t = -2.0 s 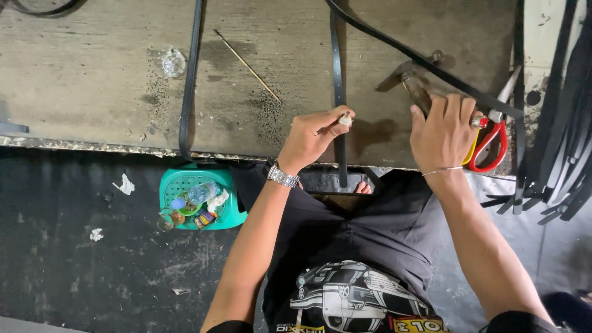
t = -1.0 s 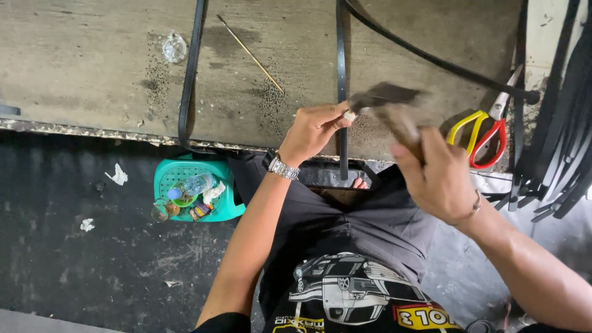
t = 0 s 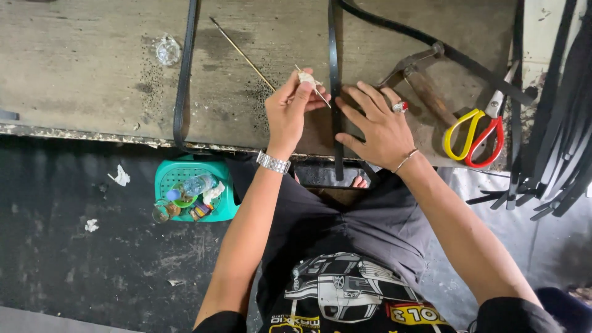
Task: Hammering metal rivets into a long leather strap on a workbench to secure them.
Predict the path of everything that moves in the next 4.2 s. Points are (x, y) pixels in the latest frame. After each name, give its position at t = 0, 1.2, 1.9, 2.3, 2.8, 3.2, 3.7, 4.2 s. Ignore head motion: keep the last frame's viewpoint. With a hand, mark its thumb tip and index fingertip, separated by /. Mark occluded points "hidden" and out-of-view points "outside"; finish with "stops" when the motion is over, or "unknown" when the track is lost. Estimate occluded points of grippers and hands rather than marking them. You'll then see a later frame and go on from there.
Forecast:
wooden-handled hammer: (423, 87) (423, 87) (423, 87) (423, 88) (384, 99) (377, 105) (414, 80) (412, 86)
thin metal punch with white wrapping: (310, 82) (328, 89) (334, 96) (338, 99) (340, 103) (342, 106) (340, 103) (310, 83)
left hand: (307, 83)/(313, 70) (329, 92)/(330, 77) (336, 102)/(335, 87) (340, 106)/(344, 92) (340, 110)/(343, 91) (342, 110)/(345, 97) (342, 109)/(347, 95) (305, 83)/(310, 72)
right hand: (333, 134)/(340, 105) (332, 134)/(340, 99) (332, 134)/(344, 102) (415, 102)/(439, 95) (387, 126)/(402, 120) (380, 131)/(400, 125) (417, 103)/(428, 80) (330, 128)/(336, 99)

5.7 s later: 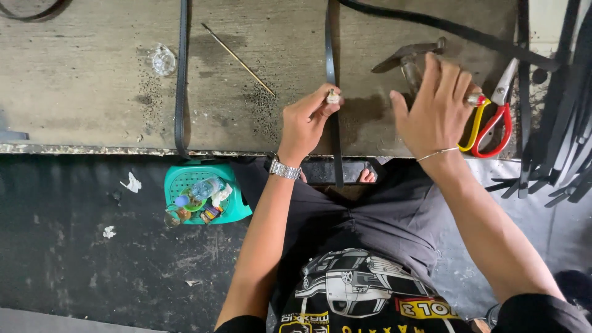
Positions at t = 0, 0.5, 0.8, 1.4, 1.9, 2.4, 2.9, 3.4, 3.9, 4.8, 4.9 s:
wooden-handled hammer: (413, 74) (402, 99) (406, 103) (420, 76) (422, 79) (422, 79) (422, 79) (422, 79) (407, 89) (412, 72) (414, 73)
thin metal punch with white wrapping: (333, 97) (337, 100) (339, 100) (337, 100) (301, 87) (317, 89) (320, 90) (327, 93) (332, 95) stops
left hand: (338, 104)/(339, 93) (339, 107)/(342, 93) (341, 105)/(345, 93) (343, 105)/(343, 91) (298, 90)/(303, 77) (315, 92)/(316, 76) (317, 91)/(316, 75) (330, 97)/(324, 79) (333, 103)/(335, 86) stops
right hand: (391, 92)/(429, 61) (398, 124)/(418, 116) (402, 126)/(421, 114) (421, 98)/(435, 75) (332, 128)/(336, 106) (330, 129)/(334, 105) (331, 129)/(334, 106) (377, 100)/(384, 81) (410, 109)/(426, 101) (413, 93)/(437, 84) (414, 95)/(434, 83)

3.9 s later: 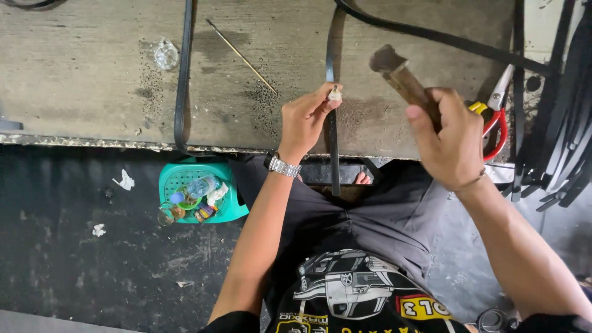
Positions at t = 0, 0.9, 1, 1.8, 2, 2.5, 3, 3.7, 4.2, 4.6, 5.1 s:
wooden-handled hammer: (410, 89) (414, 74) (415, 75) (418, 81) (418, 81) (418, 81) (414, 79) (379, 83) (403, 79) (410, 81) (410, 81)
thin metal punch with white wrapping: (335, 94) (336, 95) (336, 95) (312, 86) (316, 85) (318, 86) (327, 89) (329, 92) (330, 93) (327, 91) (310, 87)
left hand: (335, 102)/(338, 85) (338, 102)/(338, 84) (338, 101)/(340, 86) (310, 88)/(309, 73) (315, 88)/(314, 74) (319, 88)/(317, 73) (331, 95)/(330, 81) (334, 98)/(332, 84) (334, 99)/(329, 83) (330, 99)/(327, 84) (313, 91)/(309, 75)
right hand: (412, 109)/(427, 103) (414, 95)/(438, 87) (414, 98)/(434, 86) (328, 130)/(332, 102) (327, 130)/(332, 103) (326, 130)/(332, 104) (399, 93)/(430, 77) (379, 107)/(398, 94) (398, 95)/(419, 79) (329, 121)/(336, 95) (326, 136)/(332, 110)

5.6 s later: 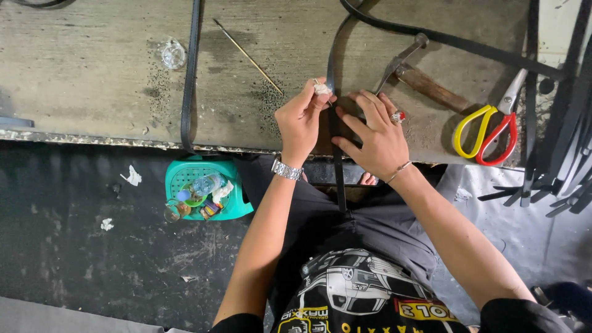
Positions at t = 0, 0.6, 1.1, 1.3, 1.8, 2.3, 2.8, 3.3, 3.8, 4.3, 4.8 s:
wooden-handled hammer: (423, 83) (423, 83) (393, 84) (377, 91) (409, 101) (378, 93) (378, 101) (385, 92) (426, 83) stops
thin metal punch with white wrapping: (322, 90) (332, 93) (334, 95) (334, 97) (336, 98) (336, 102) (336, 101) (337, 97) (334, 97) (297, 87) (338, 102)
long black leather strap: (331, 75) (331, 75) (331, 75) (331, 75) (331, 75) (331, 75) (331, 75) (331, 75) (331, 75) (333, 80) (350, 86)
left hand: (323, 93)/(321, 78) (336, 96)/(333, 86) (338, 101)/(334, 85) (338, 103)/(332, 83) (339, 104)/(337, 86) (343, 109)/(336, 85) (341, 106)/(337, 86) (341, 106)/(337, 88) (341, 104)/(337, 88) (297, 88)/(303, 79) (342, 104)/(342, 93)
right hand: (334, 137)/(341, 113) (406, 97)/(437, 79) (394, 118)/(420, 117) (386, 121)/(411, 125) (425, 126)/(424, 143) (384, 117)/(406, 125) (386, 127)/(403, 131) (396, 118)/(417, 132) (373, 112)/(379, 94) (333, 136)/(339, 98) (343, 149)/(354, 114)

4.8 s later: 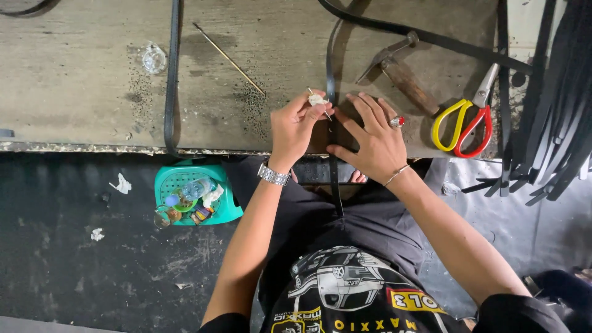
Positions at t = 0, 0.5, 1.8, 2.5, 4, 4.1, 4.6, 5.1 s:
wooden-handled hammer: (403, 80) (403, 80) (411, 116) (400, 84) (405, 84) stops
thin metal punch with white wrapping: (318, 101) (325, 98) (336, 109) (335, 107) (322, 82) (322, 83) (330, 94) (334, 96)
left hand: (322, 103)/(323, 92) (329, 100)/(330, 90) (338, 116)/(339, 101) (337, 114)/(338, 101) (328, 86)/(326, 76) (329, 87)/(326, 78) (336, 99)/(334, 87) (336, 99)/(342, 88)
right hand: (327, 147)/(336, 112) (327, 146)/(338, 113) (407, 143)/(423, 136) (408, 101)/(419, 89) (330, 132)/(342, 111) (330, 132)/(341, 110) (415, 103)/(429, 86) (408, 104)/(425, 85)

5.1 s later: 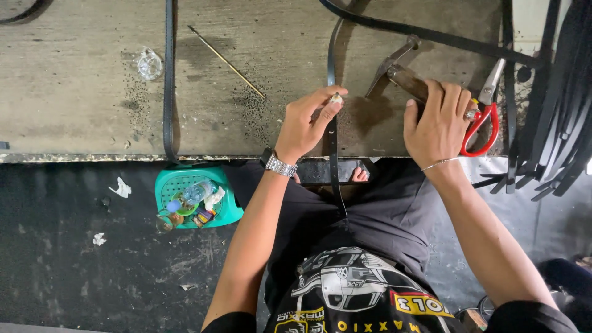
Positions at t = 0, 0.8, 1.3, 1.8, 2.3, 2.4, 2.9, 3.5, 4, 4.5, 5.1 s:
wooden-handled hammer: (410, 83) (373, 100) (400, 89) (412, 79) (412, 79) (412, 79) (412, 79) (412, 79) (404, 81) (401, 111) (405, 84)
thin metal punch with white wrapping: (337, 99) (334, 101) (336, 99) (336, 99) (306, 87) (309, 88) (317, 89) (326, 94) (332, 98) stops
left hand: (339, 102)/(344, 90) (343, 106)/(342, 96) (343, 106)/(343, 92) (341, 106)/(339, 90) (304, 86)/(308, 78) (310, 88)/(313, 78) (319, 91)/(320, 81) (330, 100)/(328, 88) (337, 106)/(335, 87) stops
right hand: (411, 103)/(428, 84) (377, 124)/(401, 118) (402, 115)/(420, 119) (367, 112)/(372, 99) (328, 133)/(335, 110) (328, 134)/(332, 108) (328, 132)/(333, 110) (383, 101)/(393, 84) (402, 102)/(419, 101) (398, 132)/(417, 114) (412, 104)/(424, 83)

